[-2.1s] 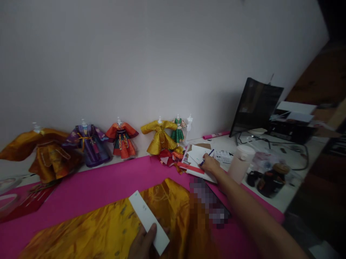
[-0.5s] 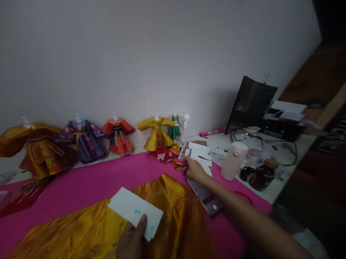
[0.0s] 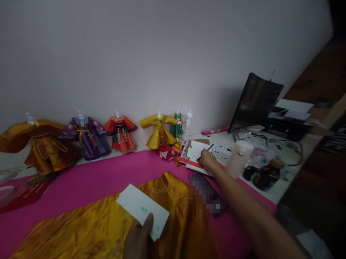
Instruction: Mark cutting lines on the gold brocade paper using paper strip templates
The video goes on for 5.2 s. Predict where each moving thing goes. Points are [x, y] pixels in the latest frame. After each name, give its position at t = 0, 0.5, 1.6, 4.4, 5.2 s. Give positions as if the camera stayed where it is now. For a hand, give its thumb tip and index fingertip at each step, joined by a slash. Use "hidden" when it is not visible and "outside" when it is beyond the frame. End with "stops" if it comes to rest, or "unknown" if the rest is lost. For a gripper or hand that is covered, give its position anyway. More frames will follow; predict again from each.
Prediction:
blue pen: [205, 153] [206, 152] [212, 147] [157, 212] [205, 151]
wide white paper template: [145, 206] [146, 206] [145, 207] [133, 205] hidden
right hand: [198, 159]/[202, 154] [199, 156]/[202, 153] [206, 154]/[207, 147] [152, 221]/[153, 218] [207, 154]/[202, 150]

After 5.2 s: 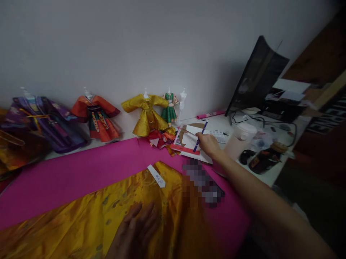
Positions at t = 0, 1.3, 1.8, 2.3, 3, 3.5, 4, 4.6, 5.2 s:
blue pen: [201, 137] [197, 144] [196, 142] [200, 140] [199, 146] [199, 146] [199, 143] [201, 140] [174, 156]
long red paper strip: [185, 150] [185, 150] [185, 150] [185, 150] [185, 150] [185, 150] [186, 144] [189, 140] [190, 143]
right hand: [203, 140]/[197, 136] [191, 150]/[193, 143] [192, 147]/[192, 142] [201, 146]/[197, 143] [198, 152]/[197, 149] [197, 154]/[197, 150] [195, 150]/[195, 147] [198, 146]/[199, 143] [171, 162]/[170, 158]

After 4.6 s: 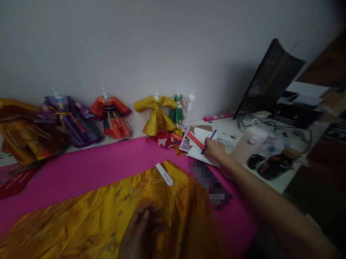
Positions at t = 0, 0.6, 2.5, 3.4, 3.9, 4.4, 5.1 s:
blue pen: [209, 142] [182, 155] [165, 176] [179, 194] [192, 214] [221, 255] outside
small pointed white and red paper strip: [164, 174] [164, 174] [156, 181] [147, 206] [155, 207] [156, 221] [161, 252]
left hand: [150, 210]/[148, 204] [151, 209]/[151, 205] [148, 202]/[152, 197] [127, 202]/[132, 197] [134, 204]/[138, 200] [139, 209]/[141, 209] [137, 204]/[139, 194]
right hand: [205, 147]/[206, 144] [179, 161]/[178, 158] [163, 191]/[161, 187] [173, 210]/[171, 201] unknown

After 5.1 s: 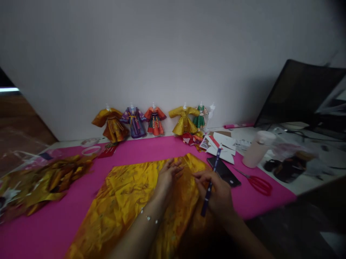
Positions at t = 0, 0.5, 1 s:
blue pen: [211, 181] [215, 178] [200, 199]
small pointed white and red paper strip: [188, 173] [191, 186] [169, 228]
left hand: [175, 160]/[175, 158] [134, 159]/[134, 154] [110, 246]/[118, 237]
right hand: [198, 180]/[199, 186] [200, 177]/[205, 177] [180, 208]/[188, 202]

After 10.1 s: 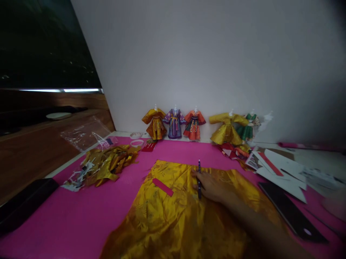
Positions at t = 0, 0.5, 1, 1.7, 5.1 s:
blue pen: [199, 180] [201, 178] [200, 179] [200, 179] [207, 193]
small pointed white and red paper strip: [163, 187] [163, 187] [163, 187] [168, 191] [177, 186]
right hand: [196, 185]/[191, 174] [198, 186]/[192, 174] [198, 186]/[191, 176] [199, 187]/[191, 174] [206, 216]/[195, 206]

